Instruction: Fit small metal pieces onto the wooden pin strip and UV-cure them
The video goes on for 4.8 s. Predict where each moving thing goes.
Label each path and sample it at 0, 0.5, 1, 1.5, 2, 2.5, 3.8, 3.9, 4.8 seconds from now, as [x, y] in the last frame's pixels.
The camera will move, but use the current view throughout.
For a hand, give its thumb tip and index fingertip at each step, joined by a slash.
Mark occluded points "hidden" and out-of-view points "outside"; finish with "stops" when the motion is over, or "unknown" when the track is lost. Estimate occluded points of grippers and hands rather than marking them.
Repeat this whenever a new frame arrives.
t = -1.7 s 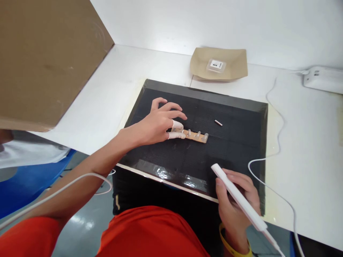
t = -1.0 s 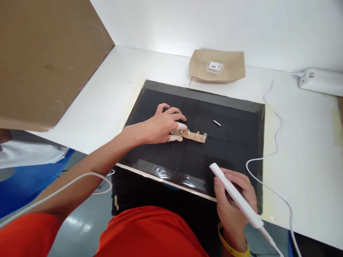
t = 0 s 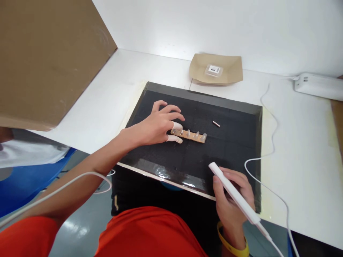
left hand: [180, 138]/[179, 132] [178, 139]/[179, 129] [178, 135]/[178, 130] [182, 134]/[181, 129] [188, 141]/[185, 130] [186, 140]/[183, 128] [186, 135]/[176, 132] [186, 135]/[178, 133] [185, 138]/[176, 131]

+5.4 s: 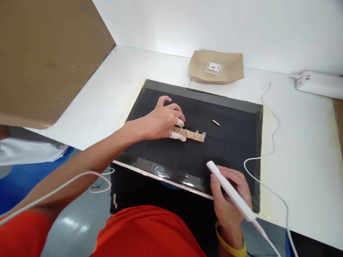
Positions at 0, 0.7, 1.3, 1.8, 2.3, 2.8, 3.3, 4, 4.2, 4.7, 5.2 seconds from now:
white UV curing lamp wand: [231, 191] [232, 191] [231, 191] [231, 191] [230, 191] [229, 189] [231, 189] [231, 156] [236, 142] [253, 149] [242, 145]
left hand: [184, 137]/[178, 131] [184, 135]/[182, 129] [185, 143]/[186, 125] [188, 139]/[183, 132] [188, 139]/[182, 130] [186, 137]/[187, 128] [179, 141]/[183, 119] [179, 112]/[183, 119] [180, 118]/[185, 122] [180, 114]/[187, 113] [181, 114]/[186, 111]
right hand: [213, 174]/[219, 173] [213, 174]/[220, 173] [212, 175]/[219, 173] [213, 174]/[218, 173] [212, 174]/[218, 173] [211, 173]/[216, 172] [213, 173]/[218, 171] [235, 154]/[224, 143] [239, 137]/[229, 132] [236, 138]/[244, 136] [232, 142]/[240, 136]

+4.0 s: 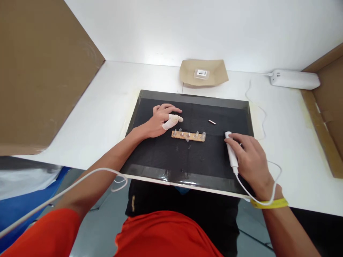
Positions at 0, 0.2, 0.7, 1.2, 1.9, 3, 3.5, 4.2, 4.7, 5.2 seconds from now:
white UV curing lamp wand: [232, 150] [233, 137] [249, 141] [239, 138] [235, 141] [237, 145] [236, 145] [235, 146] [232, 146] [232, 146]
left hand: [179, 117]/[182, 123] [180, 123]/[184, 125] [180, 119]/[185, 116] [180, 118]/[184, 115] [183, 127]/[179, 127] [177, 124]/[177, 128] [170, 123]/[182, 129] [172, 128]/[172, 131] [173, 127]/[178, 128] [174, 127]/[175, 129]
right hand: [235, 147]/[223, 140] [235, 133]/[225, 129] [233, 133]/[239, 130] [230, 137]/[236, 131] [228, 139]/[232, 135] [225, 139]/[231, 139] [225, 140]/[230, 139] [224, 141]/[229, 140] [223, 142]/[226, 141] [222, 142]/[226, 140]

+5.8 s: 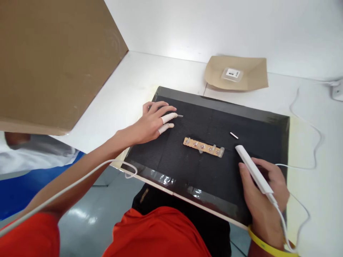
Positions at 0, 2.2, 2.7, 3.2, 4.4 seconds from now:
left hand: [168, 123]/[177, 118] [213, 143]/[207, 141] [201, 136]/[198, 132] unknown

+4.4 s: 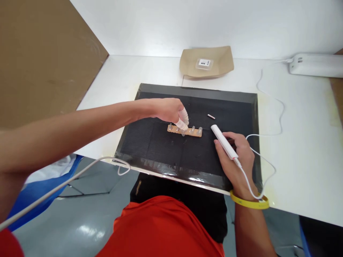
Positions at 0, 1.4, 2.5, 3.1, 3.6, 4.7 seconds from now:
left hand: [185, 130]/[184, 126] [181, 129]/[183, 132] [183, 139]/[180, 138] [183, 135]/[180, 137] [155, 126]/[156, 127] [150, 120]/[156, 117]

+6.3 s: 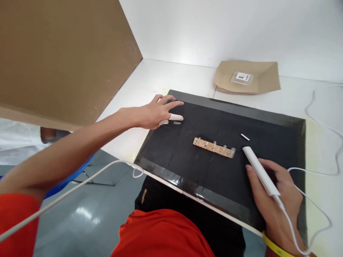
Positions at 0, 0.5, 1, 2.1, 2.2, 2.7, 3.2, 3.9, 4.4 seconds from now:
white UV curing lamp wand: [261, 172] [263, 173] [263, 173] [260, 171] [260, 171] [260, 171] [265, 172] [270, 169] [266, 164]
small clear tube cap: [177, 123] [178, 124] [178, 124] [208, 143] stops
left hand: [164, 120]/[181, 120] [168, 119]/[177, 123] [167, 119]/[177, 125] [203, 146]/[209, 142] [203, 145]/[209, 142] [203, 149]/[214, 140] [200, 119]/[197, 107] [200, 104]/[199, 93] [194, 102]/[194, 89]
right hand: [249, 165]/[256, 161] [249, 165]/[256, 162] [249, 166]/[257, 163] [249, 166]/[254, 160] [249, 166]/[254, 160] [249, 166]/[253, 160] [252, 166]/[259, 159] [269, 178]/[259, 154] [274, 179]/[282, 151]

